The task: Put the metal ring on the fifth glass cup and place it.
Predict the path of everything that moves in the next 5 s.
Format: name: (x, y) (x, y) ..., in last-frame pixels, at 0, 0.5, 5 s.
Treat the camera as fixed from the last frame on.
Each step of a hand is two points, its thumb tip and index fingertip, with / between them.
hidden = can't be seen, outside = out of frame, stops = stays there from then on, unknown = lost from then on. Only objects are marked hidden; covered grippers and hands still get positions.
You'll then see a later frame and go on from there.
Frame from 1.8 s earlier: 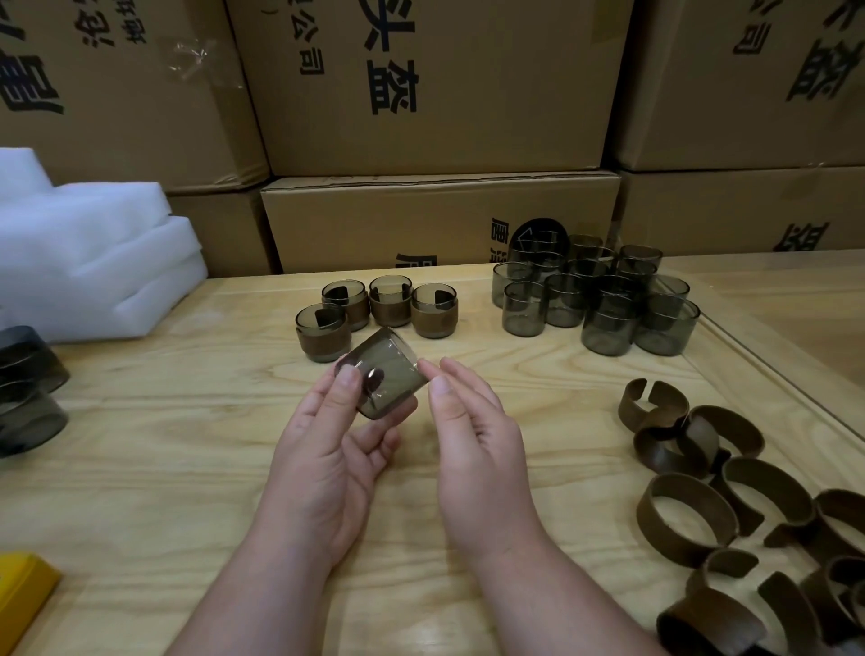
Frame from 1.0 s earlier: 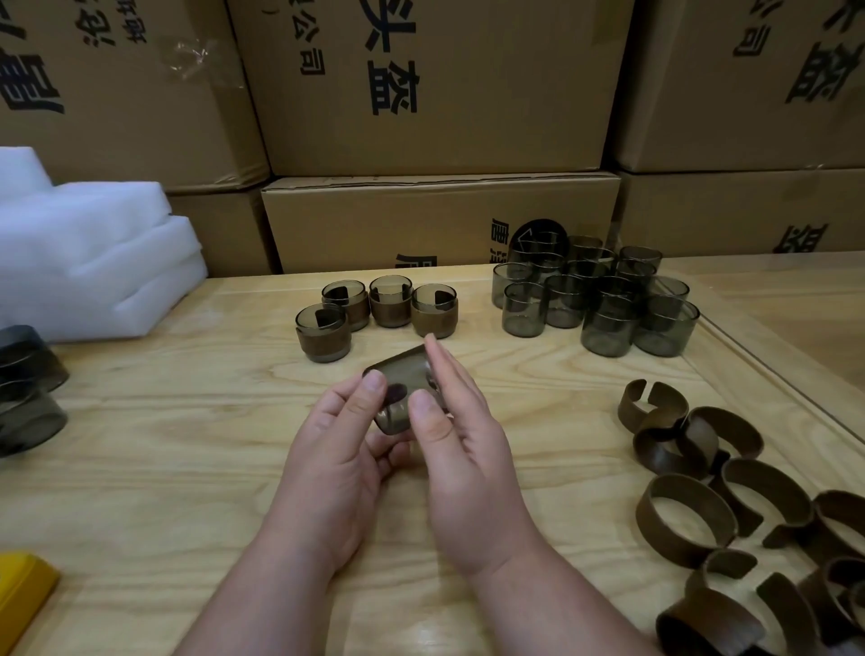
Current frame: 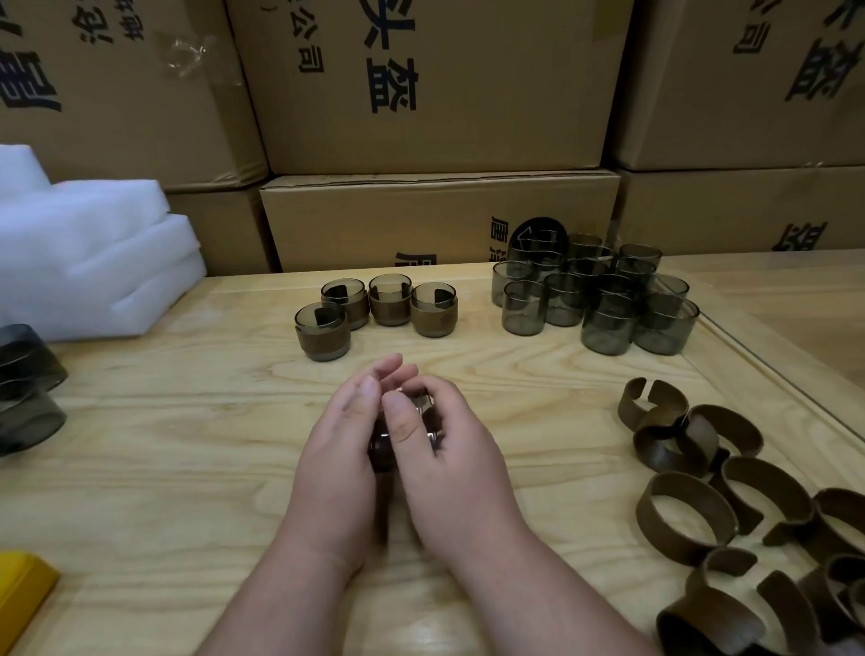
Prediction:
smoky glass cup: (404, 430) (466, 392) (456, 418)
brown split metal ring: (685, 517) (685, 517) (414, 380)
left hand: (371, 385)/(405, 362) (379, 390)/(412, 377) (446, 420)/(362, 331)
right hand: (392, 400)/(389, 389) (507, 369)/(486, 359) (428, 408)/(430, 380)

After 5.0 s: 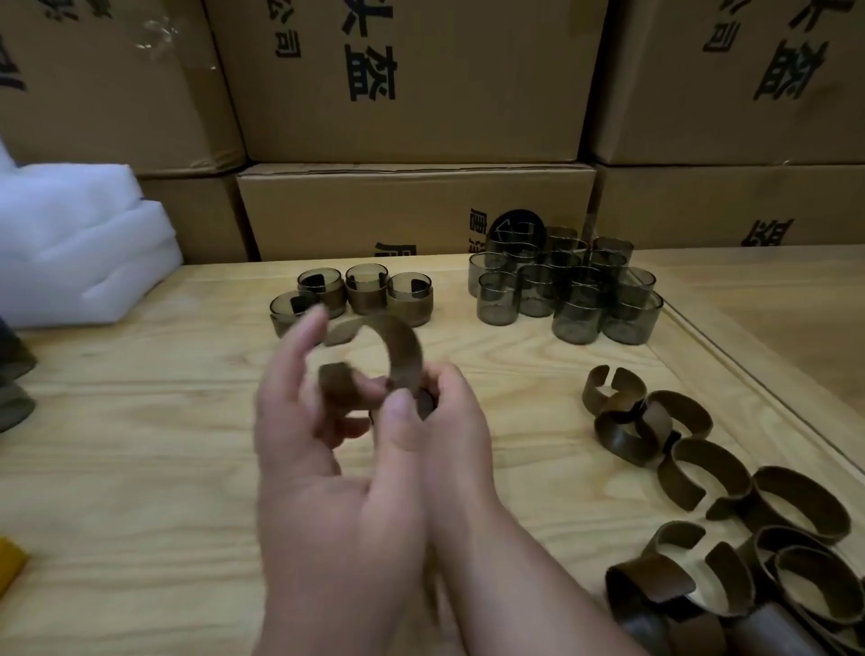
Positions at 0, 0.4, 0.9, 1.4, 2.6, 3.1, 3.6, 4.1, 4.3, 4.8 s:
smoky glass cup: (424, 403) (394, 417) (387, 441) (373, 429) (376, 417) (376, 417) (382, 423) (375, 407) (367, 398) (393, 393)
brown split metal ring: (372, 363) (315, 378) (384, 369) (405, 377) (340, 380) (353, 385) (379, 399) (373, 396) (365, 393) (391, 395)
left hand: (404, 401)/(317, 314) (322, 388)/(288, 364) (340, 410)/(343, 374) (370, 400)/(362, 358) (344, 402)/(294, 360) (346, 408)/(312, 359) (371, 416)/(346, 367) (378, 410)/(348, 376) (343, 405)/(326, 378) (355, 400)/(370, 383)
right hand: (398, 393)/(401, 367) (360, 408)/(374, 369) (365, 389)/(410, 350) (412, 381)/(420, 345) (357, 406)/(366, 357) (374, 412)/(381, 363) (409, 392)/(404, 397) (412, 377)/(398, 371) (405, 369)/(390, 377) (431, 356)/(396, 363)

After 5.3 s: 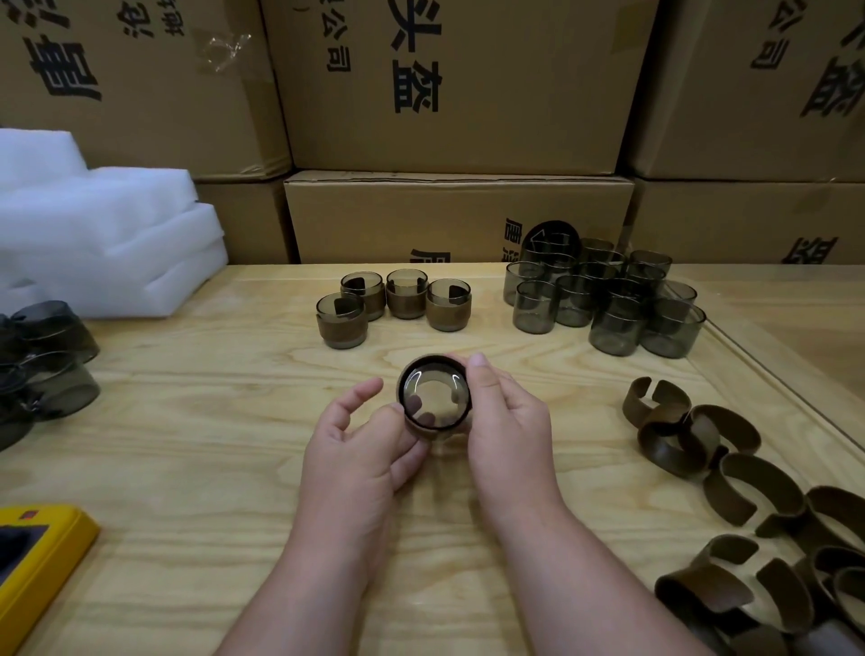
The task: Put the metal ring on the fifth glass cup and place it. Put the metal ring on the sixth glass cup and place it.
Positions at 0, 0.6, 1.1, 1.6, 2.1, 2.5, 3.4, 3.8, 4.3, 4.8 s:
smoky glass cup: (434, 395) (435, 387) (425, 404) (405, 404) (412, 411) (387, 332) stops
brown split metal ring: (434, 398) (435, 391) (426, 400) (402, 400) (410, 420) (387, 340) stops
smoky glass cup: (535, 307) (535, 307) (535, 307) (535, 307) (535, 307) (535, 307) (535, 307) (522, 301) (498, 344) (465, 455)
left hand: (404, 411)/(385, 379) (395, 402)/(386, 373) (381, 395)/(397, 378) (386, 411)/(373, 374) (363, 417)/(358, 379) (354, 416)/(351, 385) (363, 415)/(370, 394) (366, 412)/(368, 384) (369, 413)/(379, 390) (493, 491)/(472, 420)
right hand: (475, 354)/(438, 365) (470, 359)/(431, 373) (443, 378)/(441, 357) (396, 402)/(406, 405) (409, 389)/(418, 399) (391, 419)/(387, 394) (461, 368)/(470, 358) (502, 322)/(550, 288) (485, 351)/(504, 334) (496, 441)/(480, 429)

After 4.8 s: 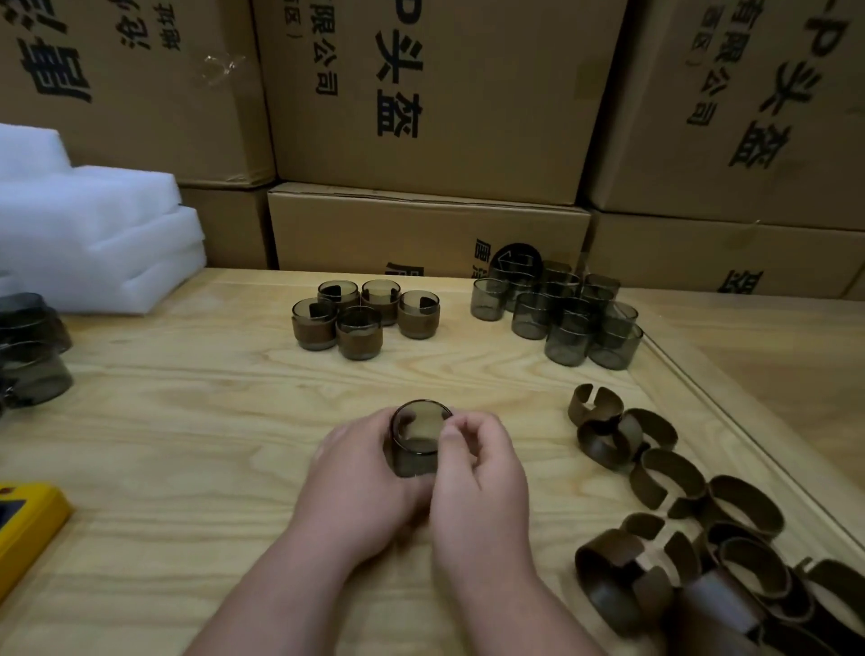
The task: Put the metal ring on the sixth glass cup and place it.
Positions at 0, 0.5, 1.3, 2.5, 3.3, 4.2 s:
smoky glass cup: (420, 436) (412, 405) (397, 419) (412, 396) (423, 405) (426, 421)
left hand: (446, 474)/(432, 414) (433, 444)/(403, 375) (359, 367)/(398, 381) (400, 408)/(388, 363) (411, 405)/(407, 362) (406, 395)/(423, 373)
right hand: (450, 429)/(437, 420) (430, 402)/(417, 389) (400, 403)/(398, 406) (441, 376)/(406, 385) (424, 378)/(421, 390) (456, 369)/(423, 399)

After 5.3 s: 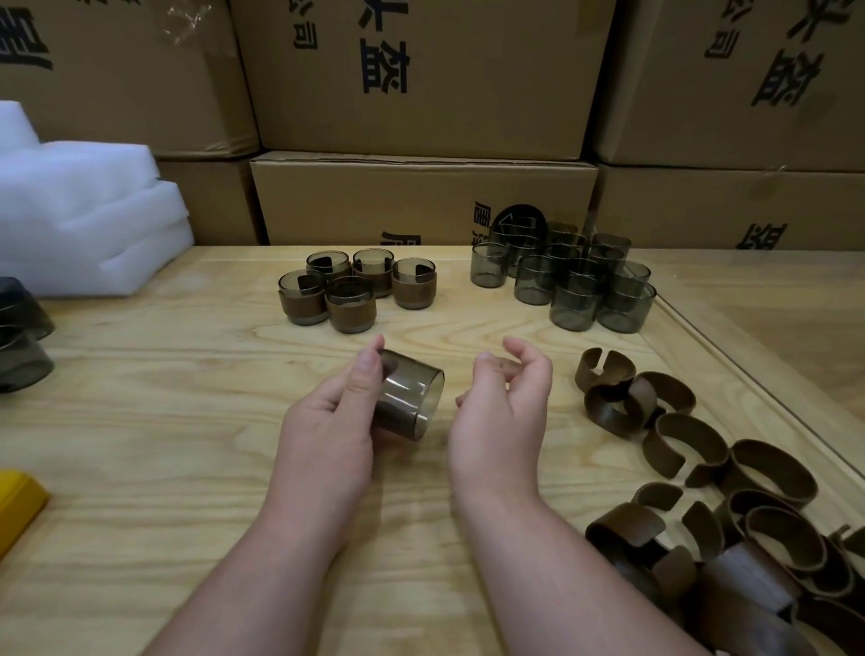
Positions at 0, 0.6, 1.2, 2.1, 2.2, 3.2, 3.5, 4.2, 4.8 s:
smoky glass cup: (404, 395) (411, 398) (417, 400) (400, 410) (400, 410) (400, 410) (407, 404) (389, 376) (411, 359)
brown split metal ring: (620, 406) (620, 406) (626, 401) (407, 355) (410, 353) (408, 371) (416, 384) (401, 364) (414, 348)
left hand: (374, 356)/(393, 337) (430, 408)/(385, 337) (425, 407)/(388, 341) (402, 382)/(391, 346) (397, 378)/(383, 344) (395, 398)/(388, 355) (404, 404)/(399, 361) (355, 356)/(390, 356) (372, 367)/(384, 343)
right hand: (488, 352)/(497, 335) (477, 374)/(547, 354) (515, 375)/(606, 362) (429, 368)/(425, 396) (422, 368)/(424, 382) (415, 395)/(429, 343) (429, 389)/(429, 375) (375, 393)/(424, 331) (439, 342)/(430, 340)

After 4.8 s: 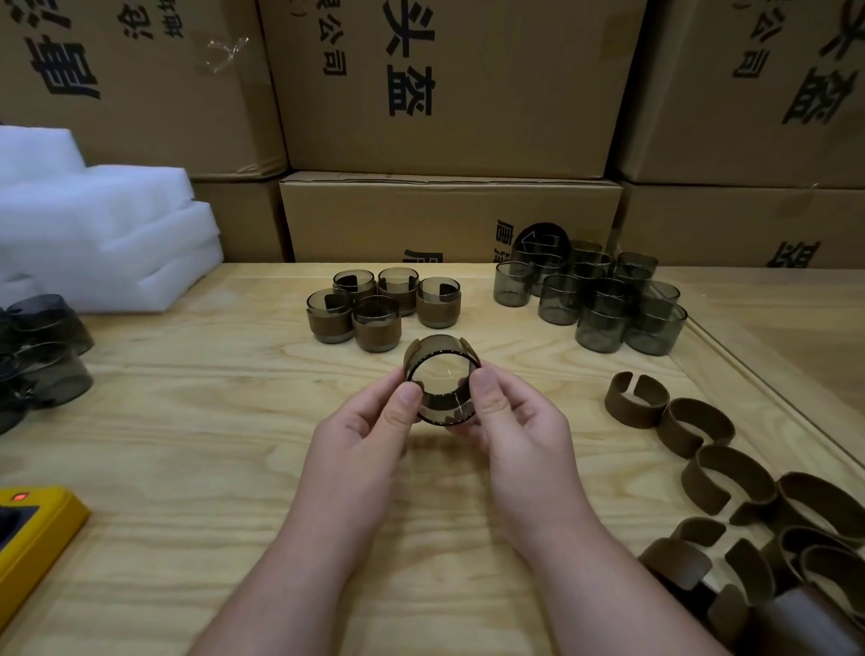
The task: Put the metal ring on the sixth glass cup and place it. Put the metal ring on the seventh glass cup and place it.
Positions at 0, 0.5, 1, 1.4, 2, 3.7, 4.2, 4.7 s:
smoky glass cup: (442, 384) (436, 382) (447, 401) (453, 404) (431, 332) stops
brown split metal ring: (442, 371) (435, 372) (447, 413) (452, 416) (432, 341) stops
left hand: (406, 394)/(414, 367) (399, 391)/(416, 381) (424, 397)/(419, 405) (397, 386)/(400, 386) (391, 390)/(407, 392) unknown
right hand: (471, 368)/(459, 364) (455, 378)/(447, 371) (479, 377)/(467, 404) (478, 390)/(479, 391) (454, 413)/(446, 380) unknown

